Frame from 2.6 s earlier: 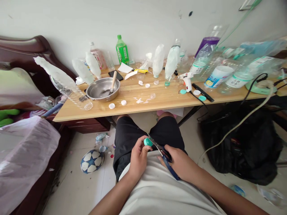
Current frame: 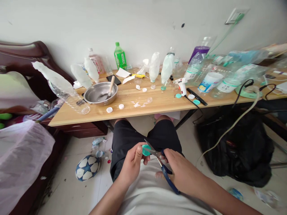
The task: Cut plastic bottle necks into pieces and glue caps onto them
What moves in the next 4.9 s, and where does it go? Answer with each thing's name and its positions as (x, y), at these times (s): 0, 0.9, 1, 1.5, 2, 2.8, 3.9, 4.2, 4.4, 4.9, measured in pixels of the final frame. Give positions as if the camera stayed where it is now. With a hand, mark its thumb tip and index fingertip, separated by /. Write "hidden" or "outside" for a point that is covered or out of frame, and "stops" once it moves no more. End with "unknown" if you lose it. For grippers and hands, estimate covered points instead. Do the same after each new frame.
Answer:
blue-handled scissors: (161, 159) (165, 158) (162, 156) (162, 152) (159, 158) (160, 161) (167, 148) (157, 150) (162, 140) (154, 142)
cut bottle neck with green ring: (144, 150) (141, 139) (140, 140) (140, 142) (143, 148) (145, 147) (138, 144) (139, 144) (140, 141) (146, 152)
green bottle cap: (146, 150) (143, 137) (142, 138) (141, 139) (145, 145) (147, 145) (138, 142) (139, 141) (142, 141) (150, 153)
left hand: (142, 144)/(149, 148) (141, 141)/(140, 133) (142, 141)/(139, 134) (143, 144)/(137, 134) (148, 151)/(141, 145) (151, 152)/(145, 143) (135, 142)/(143, 137) (140, 144)/(139, 141) (143, 147)/(139, 139) (147, 153)/(149, 145)
right hand: (159, 172)/(166, 166) (167, 172)/(163, 162) (162, 165)/(160, 155) (162, 159)/(163, 159) (162, 167)/(165, 166) (159, 169)/(164, 167) (166, 156)/(168, 148) (158, 161)/(161, 154) (153, 146)/(154, 147) (147, 148)/(153, 153)

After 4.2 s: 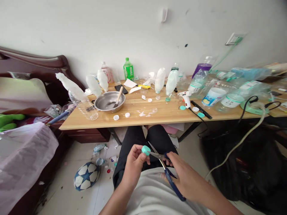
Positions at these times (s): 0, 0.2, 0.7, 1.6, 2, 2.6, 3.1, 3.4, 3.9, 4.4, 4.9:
blue-handled scissors: (163, 161) (168, 150) (160, 152) (154, 144) (155, 98) (149, 89) (159, 142) (160, 144) (160, 146) (161, 148) (162, 148)
cut bottle neck with green ring: (145, 152) (146, 150) (152, 161) (150, 146) (142, 122) (138, 116) (137, 129) (136, 132) (138, 138) stops
green bottle cap: (146, 150) (148, 149) (155, 162) (152, 145) (152, 127) (152, 105) stops
left hand: (146, 152)/(146, 150) (149, 156)/(146, 148) (153, 164)/(155, 154) (149, 140)/(150, 155) (140, 119)/(145, 124) (135, 116)/(139, 116) (135, 129)/(137, 128) (135, 133)/(135, 131) (141, 142)/(131, 142) (143, 142)/(133, 141) (144, 144)/(135, 144)
right hand: (164, 172)/(166, 166) (159, 156)/(160, 158) (153, 157)/(159, 164) (150, 148)/(155, 149) (153, 103)/(155, 103) (149, 92)/(153, 92) (160, 151)/(164, 142) (161, 152)/(167, 142) (162, 156)/(166, 144) (165, 157)/(168, 147) (165, 157)/(169, 149)

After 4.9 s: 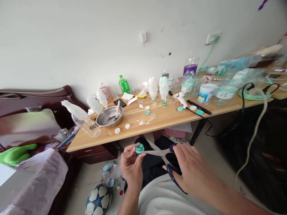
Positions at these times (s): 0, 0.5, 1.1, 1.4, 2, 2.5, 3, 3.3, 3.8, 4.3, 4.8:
blue-handled scissors: (164, 154) (162, 153) (163, 156) (163, 156) (164, 156) (164, 154) (165, 153) (166, 150) (166, 148) (168, 176) (168, 175)
left hand: (144, 153)/(135, 154) (143, 148)/(139, 143) (142, 151)/(137, 144) (142, 151)/(135, 141) (144, 152)/(139, 143) (145, 151)/(140, 145) (146, 152)/(142, 146) (147, 152)/(143, 144) (145, 150)/(140, 142) (144, 153)/(138, 145) (148, 156)/(141, 146)
right hand: (168, 164)/(171, 155) (170, 161)/(171, 156) (171, 164)/(172, 159) (170, 164)/(174, 160) (171, 165)/(175, 163) (177, 162)/(178, 159) (183, 154)/(179, 155) (179, 150)/(178, 149) (177, 150)/(177, 149) (169, 196)/(173, 192) unknown

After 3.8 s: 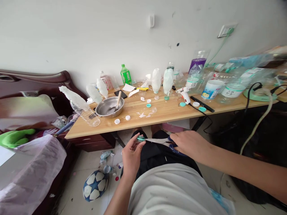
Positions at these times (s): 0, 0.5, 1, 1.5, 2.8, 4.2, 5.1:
blue-handled scissors: (165, 141) (167, 167) (167, 166) (167, 165) hidden (173, 116) (155, 119)
cut bottle neck with green ring: (141, 139) (140, 140) (143, 142) (144, 144) (142, 143) (147, 104) (120, 116)
left hand: (144, 142)/(140, 134) (144, 144)/(138, 136) (148, 147)/(141, 137) (148, 148)/(143, 139) (146, 147)/(140, 138) (150, 107)/(150, 99) (127, 118)/(119, 103)
right hand: (175, 144)/(176, 142) (166, 185)/(170, 182) unknown

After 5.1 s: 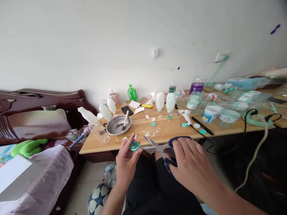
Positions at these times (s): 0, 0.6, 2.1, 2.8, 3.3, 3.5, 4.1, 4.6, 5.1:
blue-handled scissors: (162, 149) (166, 162) (164, 162) (166, 160) (168, 160) (167, 165) (171, 172) (157, 170) (155, 170)
cut bottle neck with green ring: (135, 146) (136, 154) (135, 151) (136, 151) (140, 153) (140, 156) (148, 167) (152, 175) (151, 174)
left hand: (140, 148)/(134, 134) (142, 158)/(134, 149) (136, 153)/(132, 139) (140, 154)/(135, 142) (142, 156)/(140, 144) (143, 158)/(142, 146) (146, 167)/(146, 161) (151, 176)/(151, 164) (150, 178)/(154, 162)
right hand: (173, 155)/(173, 149) (177, 170)/(180, 168) (187, 165)/(182, 170) (191, 161)/(185, 166) (184, 166)/(184, 169) (178, 170)/(179, 171) (167, 172)/(164, 162) (159, 174)/(157, 166) (161, 175)/(157, 170)

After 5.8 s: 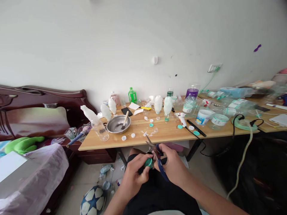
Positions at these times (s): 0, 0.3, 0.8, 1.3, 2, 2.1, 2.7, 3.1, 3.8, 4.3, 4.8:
blue-handled scissors: (156, 153) (160, 155) (158, 152) (157, 153) (166, 152) (167, 151) (172, 151) (167, 171) (167, 168) (164, 171) (165, 168)
cut bottle neck with green ring: (149, 162) (136, 151) (135, 156) (136, 155) (147, 161) (148, 162) (142, 154) (138, 158) (140, 158) (141, 157) (142, 154)
left hand: (151, 164)/(154, 159) (137, 152)/(138, 147) (137, 157)/(139, 153) (134, 153)/(141, 156) (148, 158)/(149, 168) (149, 160)/(150, 168) (144, 160)/(144, 152) (143, 164)/(138, 152) (144, 163)/(139, 153) (144, 161)/(139, 152) (143, 158)/(143, 148)
right hand: (159, 160)/(160, 157) (168, 159)/(166, 151) (170, 154)/(167, 150) (166, 159)/(165, 155) (183, 143)/(183, 148) (182, 141)/(183, 146) (178, 155)/(181, 156) (175, 179)/(177, 180) (177, 175)/(180, 179) (166, 174)/(175, 184) (168, 174)/(176, 181)

